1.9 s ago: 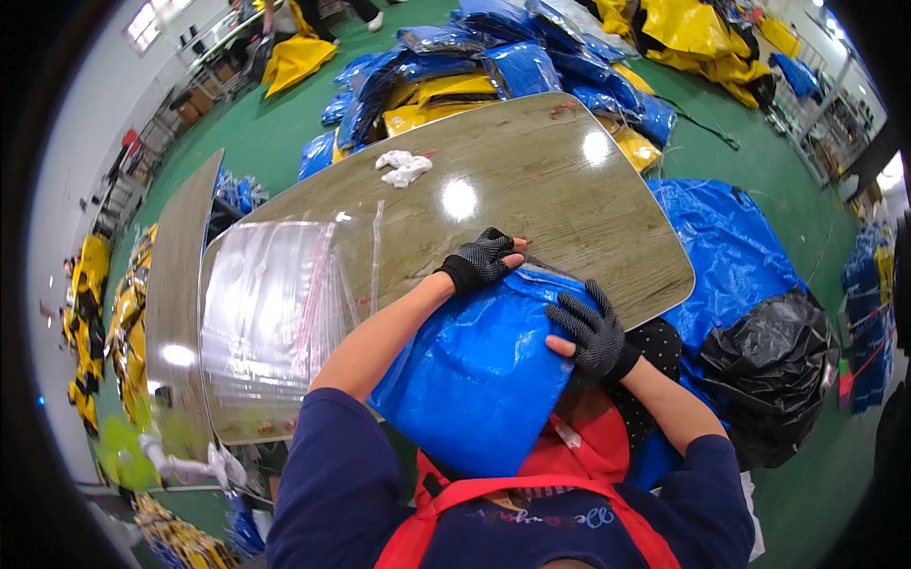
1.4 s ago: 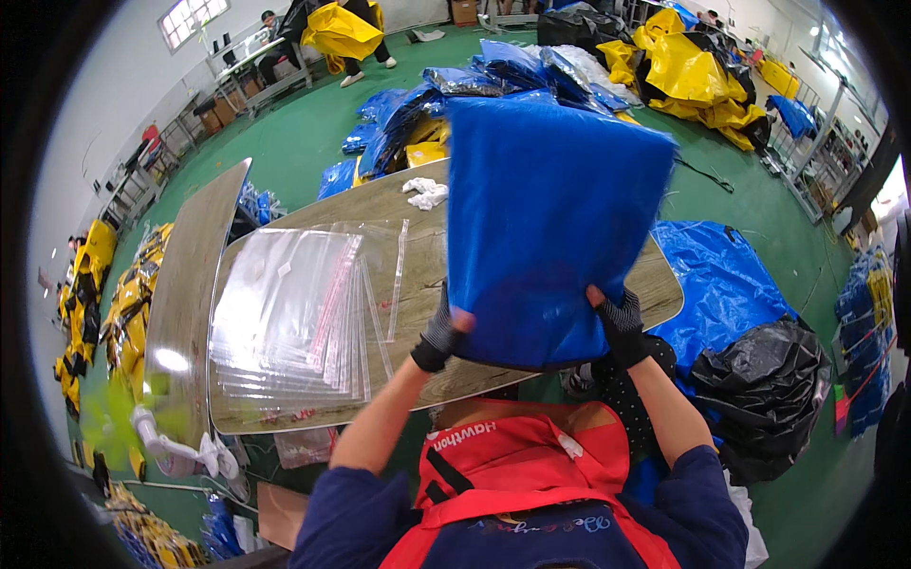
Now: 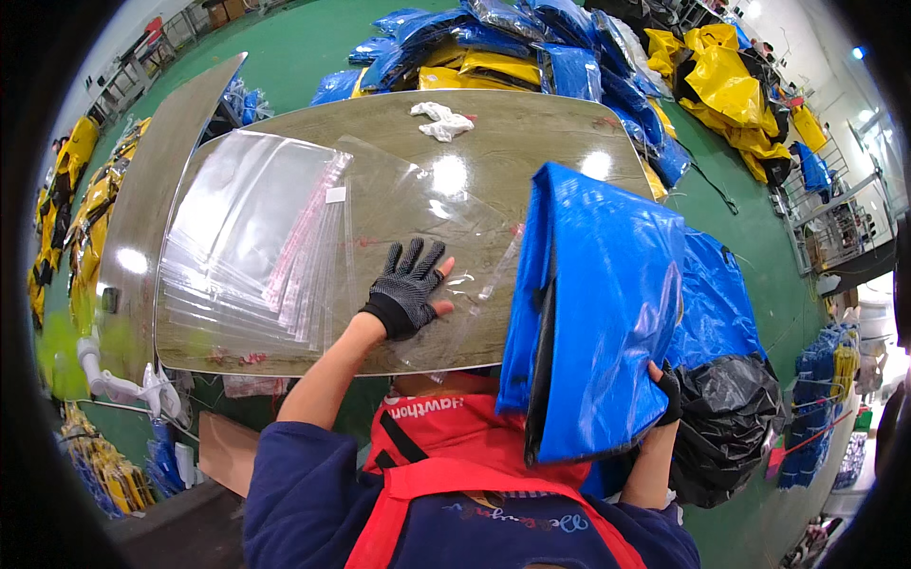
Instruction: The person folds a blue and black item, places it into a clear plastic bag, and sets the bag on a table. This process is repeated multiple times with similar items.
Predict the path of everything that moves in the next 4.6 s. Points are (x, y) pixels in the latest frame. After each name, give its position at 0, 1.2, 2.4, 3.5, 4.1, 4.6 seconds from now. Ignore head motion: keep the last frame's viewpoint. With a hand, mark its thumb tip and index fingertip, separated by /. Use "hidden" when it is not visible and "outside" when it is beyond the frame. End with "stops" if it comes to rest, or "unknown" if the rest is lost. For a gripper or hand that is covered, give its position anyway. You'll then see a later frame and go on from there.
folded blue and black tarp bag: (595, 313) (448, 375) (454, 373) (453, 370) (431, 367) (457, 371)
clear plastic bag: (427, 242) (389, 233) (429, 200) (446, 205) (438, 214) (448, 246)
left hand: (449, 300)/(445, 256) (423, 317)/(437, 278) (405, 313)/(378, 260) (379, 278)/(388, 274) (367, 305)/(374, 295) (400, 339)/(398, 324)
right hand: (645, 367)/(635, 345) (455, 227)/(468, 235) (510, 253)/(498, 254) (540, 254)/(525, 255) (514, 300)/(512, 308) (515, 356)/(511, 329)

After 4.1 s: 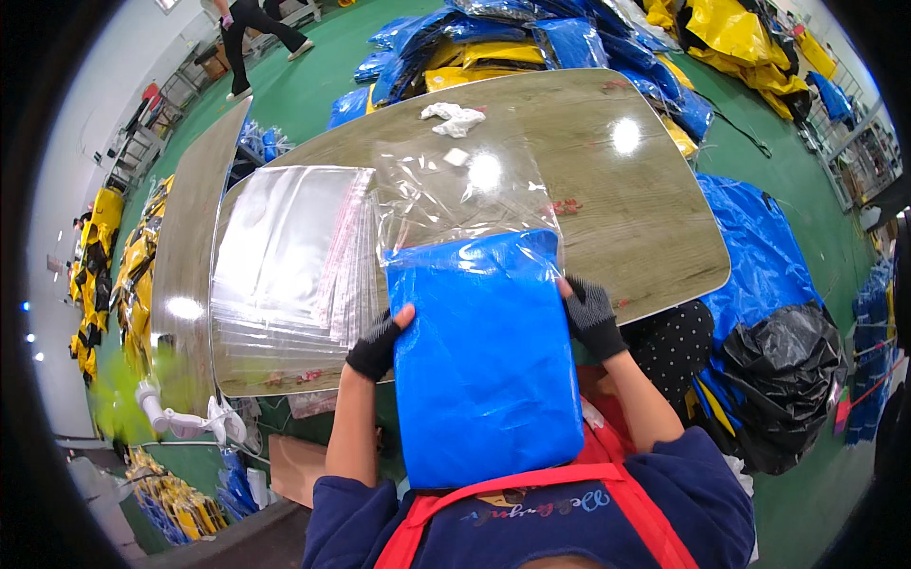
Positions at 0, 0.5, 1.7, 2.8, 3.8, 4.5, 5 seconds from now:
folded blue and black tarp bag: (484, 358) (508, 358) (515, 361) (530, 297) (582, 172) (637, 240) (650, 290)
clear plastic bag: (463, 206) (481, 234) (516, 310) (528, 292) (582, 172) (631, 252) (644, 299)
left hand: (412, 306)/(420, 296) (447, 334)/(446, 320) (434, 330)/(451, 323) (523, 416)/(506, 386) (601, 374)/(594, 339) (522, 301)/(499, 210) (548, 360)/(512, 207)
right hand: (557, 280)/(558, 289) (563, 336)/(559, 309) (583, 427)/(579, 411) (620, 338)/(650, 297) (728, 251)/(723, 229) (761, 247)/(741, 218) (657, 366)/(757, 220)

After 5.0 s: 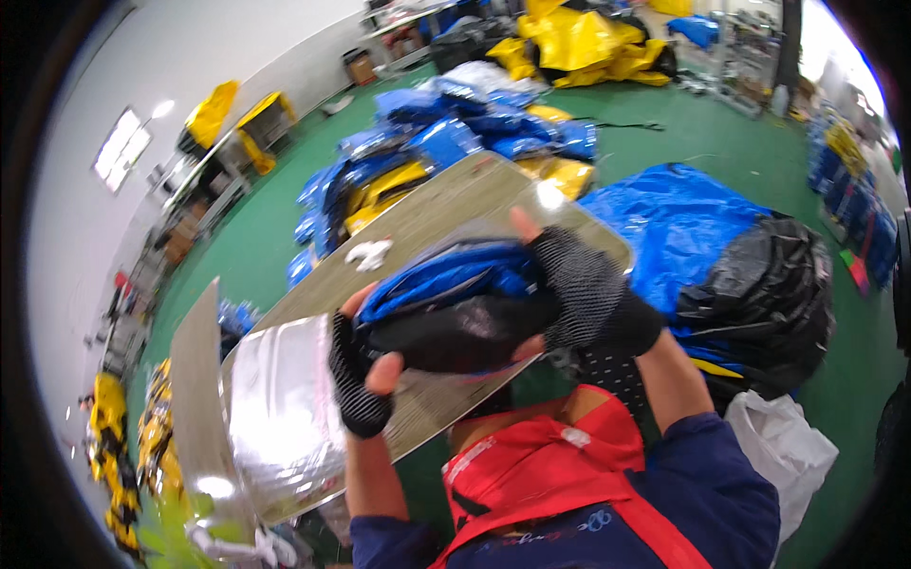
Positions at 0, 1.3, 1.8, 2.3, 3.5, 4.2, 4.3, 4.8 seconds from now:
folded blue and black tarp bag: (455, 306) (497, 380) (505, 393) (502, 394) (497, 379) (510, 407) (508, 404) (464, 384)
clear plastic bag: (455, 313) (493, 370) (501, 383) (499, 383) (494, 373) (506, 399) (505, 395) (461, 377)
left hand: (380, 361)/(365, 300) (433, 311)/(392, 299) (441, 331)/(416, 326) (465, 313)/(455, 318) (463, 331)/(447, 308) (421, 332)/(405, 335) (423, 331)/(415, 337) (373, 308)/(385, 307)
right hand: (525, 354)/(524, 214) (510, 248)/(508, 265) (499, 292)/(504, 280) (466, 298)/(480, 298) (492, 304)/(494, 277) (470, 317)/(480, 320) (461, 312)/(467, 312) (389, 301)/(381, 286)

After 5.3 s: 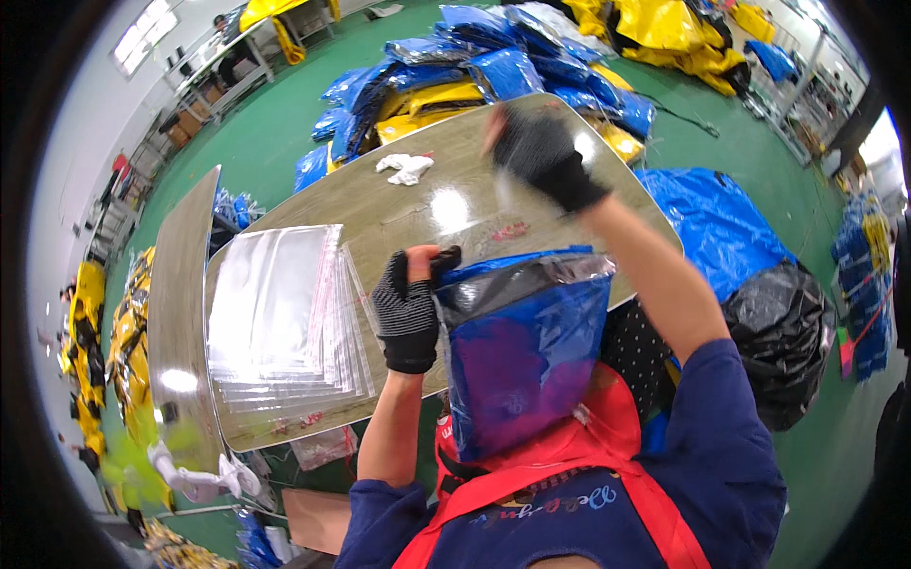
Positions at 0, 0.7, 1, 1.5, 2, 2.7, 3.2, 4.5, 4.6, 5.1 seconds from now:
folded blue and black tarp bag: (522, 346) (492, 321) (512, 328) (505, 352) (515, 367) (515, 355) (510, 356) (504, 368) (509, 360) (490, 315)
clear plastic bag: (522, 341) (492, 317) (513, 323) (505, 346) (515, 362) (515, 350) (511, 352) (502, 362) (508, 353) (487, 308)
left hand: (414, 250)/(434, 254) (374, 220)/(391, 224) (383, 229)/(402, 225) (429, 268)/(413, 239) (458, 249)/(452, 251) (450, 258)/(448, 257) (440, 291)/(437, 284) (446, 279)/(454, 287) (469, 269)/(481, 273) (506, 286)/(483, 271)
right hand: (510, 157)/(515, 145) (580, 191)/(559, 194) (602, 191)/(585, 197) (561, 235)/(562, 222) (551, 233)/(556, 238) (556, 252)/(556, 243) (558, 264)/(558, 263) (543, 272)/(561, 259) (557, 263)/(577, 250) (645, 204)/(640, 199)

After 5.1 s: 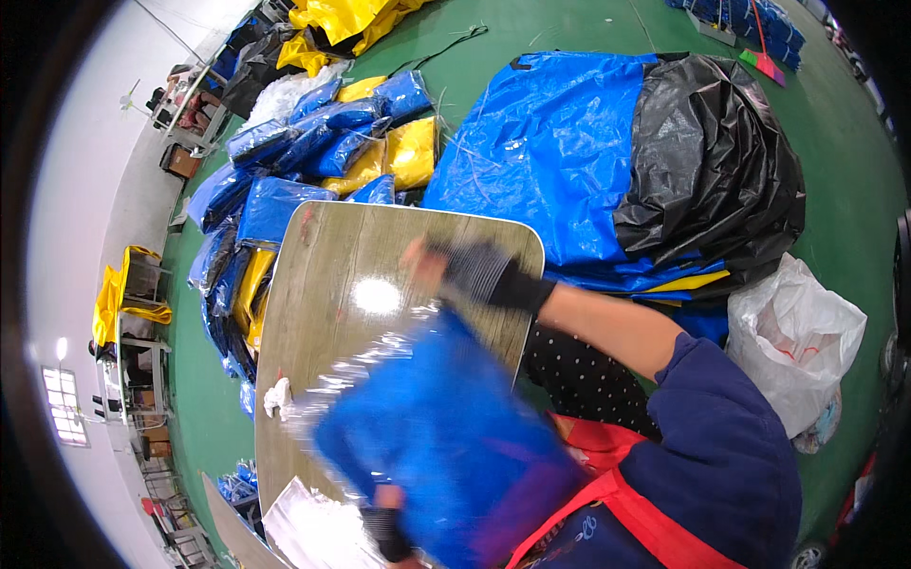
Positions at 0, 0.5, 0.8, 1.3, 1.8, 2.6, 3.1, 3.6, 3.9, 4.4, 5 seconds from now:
folded blue and black tarp bag: (441, 441) (227, 354) stops
clear plastic bag: (434, 438) (227, 354) stops
blue and black tarp bag with strap: (612, 156) (628, 135) (513, 68) outside (400, 487) (358, 396) (309, 467) (322, 494) (354, 516) (378, 464) (371, 431)
left hand: (401, 480)/(385, 458) (414, 372)/(426, 354) (334, 390)/(383, 354) (161, 515)/(154, 493) outside (438, 418)/(405, 386) (436, 442)/(407, 409) (371, 456)/(353, 433) (392, 492)/(364, 466) (541, 560)/(506, 529) (470, 501)/(418, 488)
right hand: (424, 278)/(420, 264) (552, 169)/(557, 168) outside outside/(623, 565) (482, 240)/(508, 218) (448, 198)/(434, 174) (237, 303)/(221, 275) (340, 422)/(314, 388) (406, 357)/(362, 379) (473, 374)/(431, 395) (372, 266)/(348, 233)

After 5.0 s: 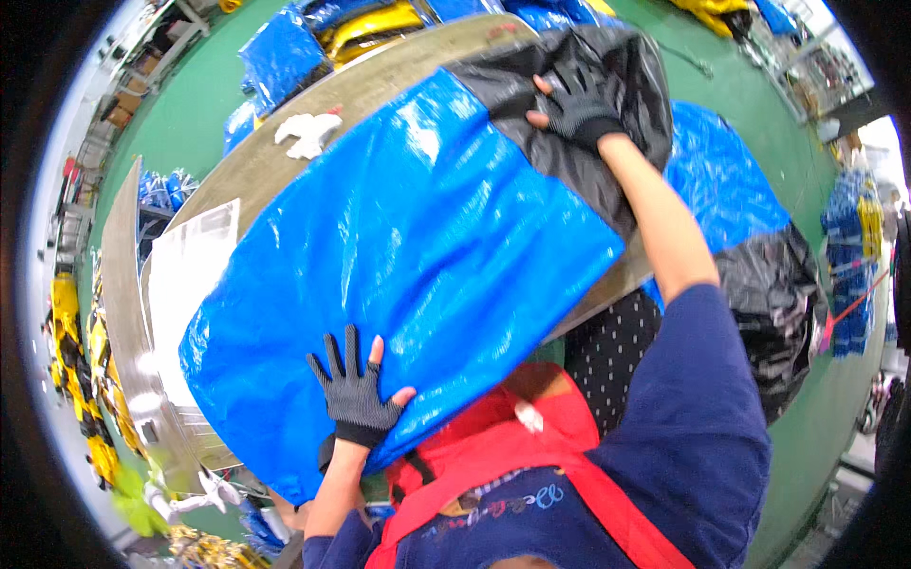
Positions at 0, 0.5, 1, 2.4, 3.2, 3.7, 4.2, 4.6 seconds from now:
blue and black tarp bag with strap: (427, 249) (428, 283) (451, 280) (416, 298) (475, 272) (454, 269) (319, 342) (309, 336)
left hand: (414, 390)/(375, 338) (407, 433)/(422, 399) (547, 327)/(576, 294) (482, 312)/(472, 249) (497, 312)/(476, 248) unknown
right hand: (533, 119)/(539, 78) (593, 316)/(585, 285) (549, 294)/(563, 272) (537, 238)/(533, 160) (643, 190)/(643, 182) (707, 205)/(672, 190) (441, 316)/(418, 274) (413, 321)/(413, 251)

